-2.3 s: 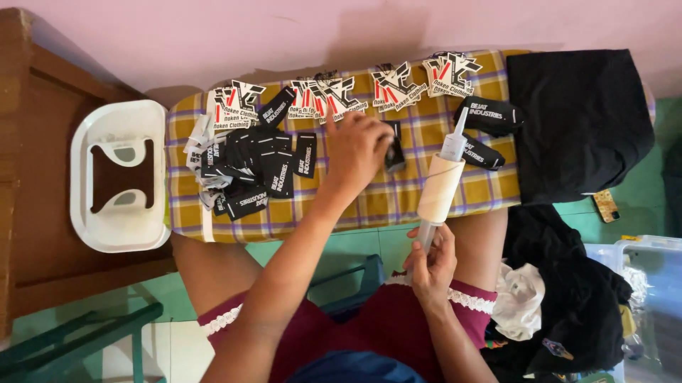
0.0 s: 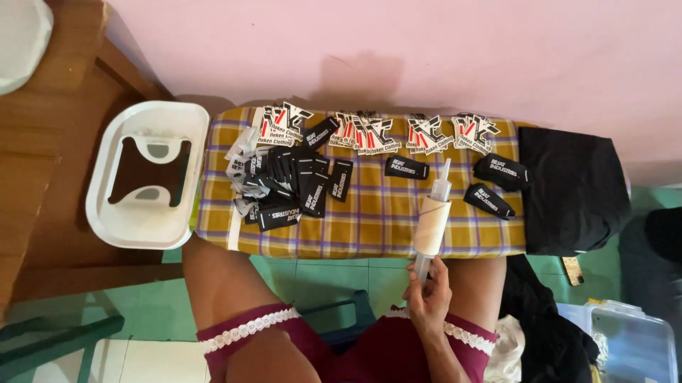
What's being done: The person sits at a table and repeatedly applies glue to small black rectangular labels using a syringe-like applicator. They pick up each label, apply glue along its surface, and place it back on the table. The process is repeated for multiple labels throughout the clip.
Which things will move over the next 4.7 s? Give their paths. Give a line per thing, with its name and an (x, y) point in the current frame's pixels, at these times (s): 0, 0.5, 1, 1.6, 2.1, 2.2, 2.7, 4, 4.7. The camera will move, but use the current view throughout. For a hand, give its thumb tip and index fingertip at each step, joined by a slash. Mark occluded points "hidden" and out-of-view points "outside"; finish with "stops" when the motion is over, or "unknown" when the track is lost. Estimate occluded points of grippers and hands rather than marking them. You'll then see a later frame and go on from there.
syringe applicator with cardboard roll: (432, 226) (428, 226) (428, 227) (422, 230) (408, 235) (393, 236) (418, 231) (423, 244) (384, 228)
black rectangular label: (340, 180) (340, 180) (340, 180) (375, 201) (387, 237) (398, 238) (390, 239) (385, 241) (371, 230)
right hand: (413, 272)/(426, 255) (412, 272)/(424, 254) (411, 274)/(424, 255) (407, 275)/(422, 253) (400, 284)/(410, 260) (396, 283)/(400, 263) (418, 285)/(422, 267) (407, 291)/(403, 284) (398, 271)/(389, 276)

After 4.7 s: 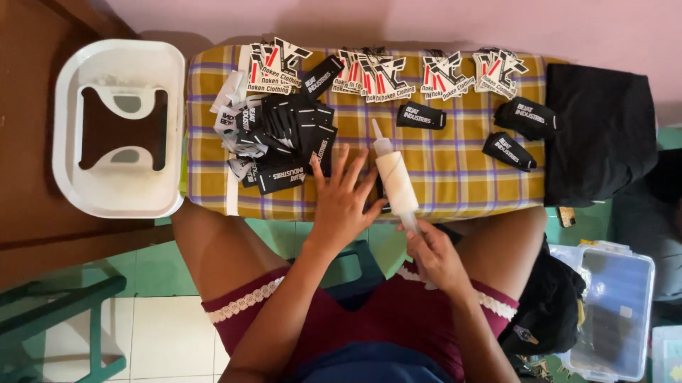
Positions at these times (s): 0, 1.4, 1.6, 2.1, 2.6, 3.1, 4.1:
syringe applicator with cardboard roll: (396, 184) (393, 179) (423, 168) (424, 167) (431, 168) (395, 188) (393, 192)
black rectangular label: (382, 187) (383, 199) (390, 187) (388, 185) (387, 185) (378, 197) (365, 202)
left hand: (384, 199)/(377, 171) (366, 199)/(381, 200) (377, 200)/(381, 201) (390, 209)/(379, 198) (389, 207)/(381, 206) (360, 221)/(372, 211) (346, 220)/(355, 210)
right hand: (412, 230)/(402, 235) (414, 229)/(409, 229) (428, 223)/(426, 225) (433, 224)/(433, 229) (450, 227)/(446, 219) (421, 240)/(419, 227) (399, 249)/(397, 235)

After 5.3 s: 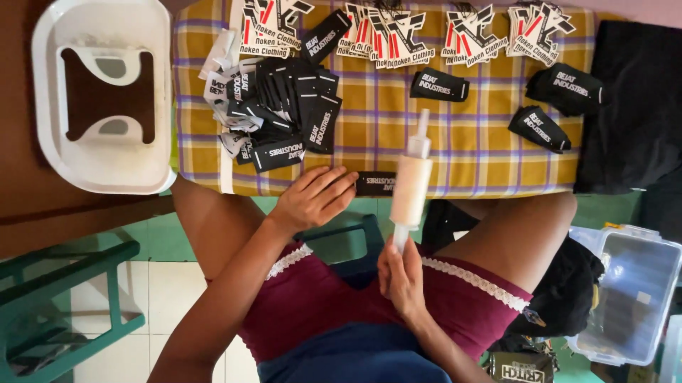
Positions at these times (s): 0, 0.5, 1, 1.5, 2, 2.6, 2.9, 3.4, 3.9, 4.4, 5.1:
syringe applicator with cardboard roll: (410, 191) (403, 202) (423, 199) (402, 182) (379, 184) (495, 188) (491, 182) (509, 182) (509, 182) (505, 177) (497, 170)
black rectangular label: (375, 184) (372, 181) (381, 182) (374, 183) (383, 178) (381, 181) (389, 177) (458, 108) (447, 84) (440, 87) (440, 87)
left hand: (349, 191)/(355, 187) (352, 186)/(354, 187) (354, 191)/(363, 185) (351, 195)/(362, 186) (351, 190)/(362, 186) (373, 199)/(371, 184) (389, 184)/(401, 190) (448, 111)/(467, 97) (451, 79)/(442, 77) (368, 92)/(375, 80) (376, 140)/(393, 144)
right hand: (388, 242)/(383, 257) (382, 250)/(379, 257) (400, 246)/(389, 253) (403, 238)/(389, 240) (386, 236)/(373, 246) (468, 232)/(451, 236) (470, 225)/(454, 222) (483, 228)/(467, 225) (481, 226)/(466, 224) (478, 221)/(462, 221) (471, 215)/(457, 213)

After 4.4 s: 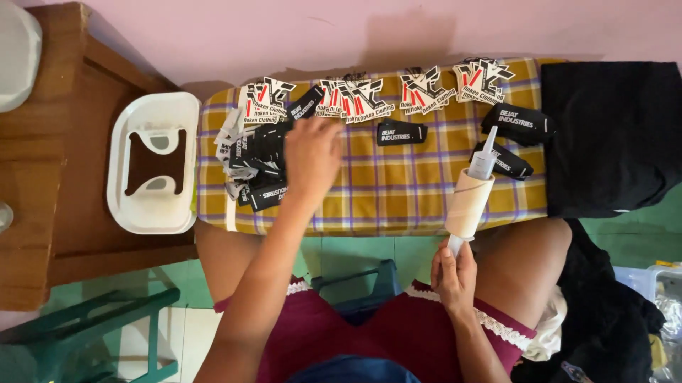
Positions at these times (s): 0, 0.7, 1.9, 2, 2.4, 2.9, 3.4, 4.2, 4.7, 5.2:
syringe applicator with cardboard roll: (469, 204) (462, 199) (392, 214) (402, 212) (428, 214) (401, 214) (359, 216) (369, 224) (423, 227) (365, 225)
black rectangular label: hidden (348, 184) (359, 213) (365, 211) stops
black rectangular label: hidden hidden (356, 184) (361, 184) (351, 160) stops
left hand: (338, 142)/(341, 132) (343, 178)/(357, 180) (354, 212)/(355, 204) (365, 209)/(365, 189) (372, 213)/(356, 162) (344, 230)/(351, 217) (335, 227)/(343, 222) (339, 224)/(343, 223) (340, 228)/(342, 221) (342, 222)/(336, 211)
right hand: (449, 247)/(436, 248) (444, 242)/(434, 242) (383, 262)/(373, 259) (392, 261)/(382, 256) (412, 265)/(402, 258) (392, 263)/(381, 252) (360, 264)/(351, 260) (367, 270)/(367, 274) (403, 268)/(396, 263) (360, 256)/(356, 270)

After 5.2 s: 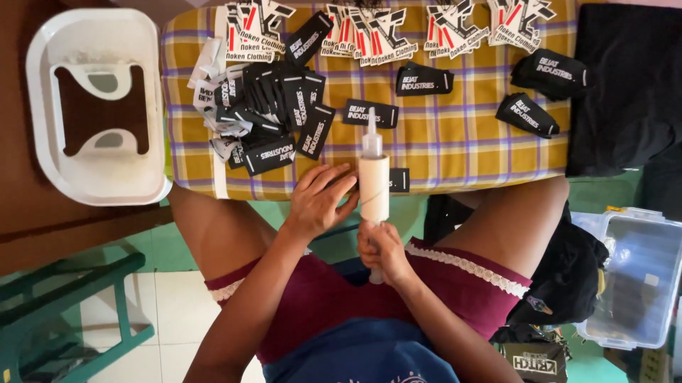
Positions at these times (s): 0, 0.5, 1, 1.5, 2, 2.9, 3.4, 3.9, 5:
syringe applicator with cardboard roll: (374, 189) (409, 189) (393, 194) (410, 177) (420, 181) (409, 178) (385, 198) (414, 194) (443, 189)
right hand: (370, 223)/(365, 238) (397, 221)/(397, 237) (375, 229)/(381, 245) (388, 220)/(399, 233) (411, 222)/(396, 233) (419, 215)/(400, 222) (393, 231)/(378, 238) (413, 220)/(400, 227) (431, 226)/(417, 238)

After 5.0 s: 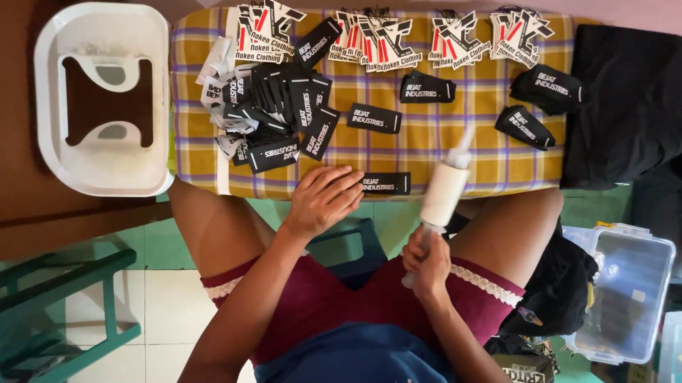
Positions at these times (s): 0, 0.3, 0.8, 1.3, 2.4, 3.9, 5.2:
syringe applicator with cardboard roll: (443, 195) (405, 197) (416, 189) (465, 193) (469, 192) (438, 198) (409, 179)
black rectangular label: (385, 184) (379, 183) (382, 184) (394, 180) (406, 142) stops
black rectangular label: (374, 119) (374, 119) (374, 119) (374, 119) (394, 167) (376, 186) (369, 183)
left hand: (365, 193)/(363, 188) (365, 196)/(364, 188) (364, 191)/(362, 189) (381, 193)/(377, 173) (390, 178)/(403, 160) (359, 203)/(363, 195) (355, 187)/(352, 174)
right hand: (430, 230)/(416, 242) (399, 234)/(387, 247) (417, 227)/(407, 241) (458, 223)/(437, 230) (463, 221)/(439, 225) (435, 227)/(412, 231) (416, 218)/(400, 227)

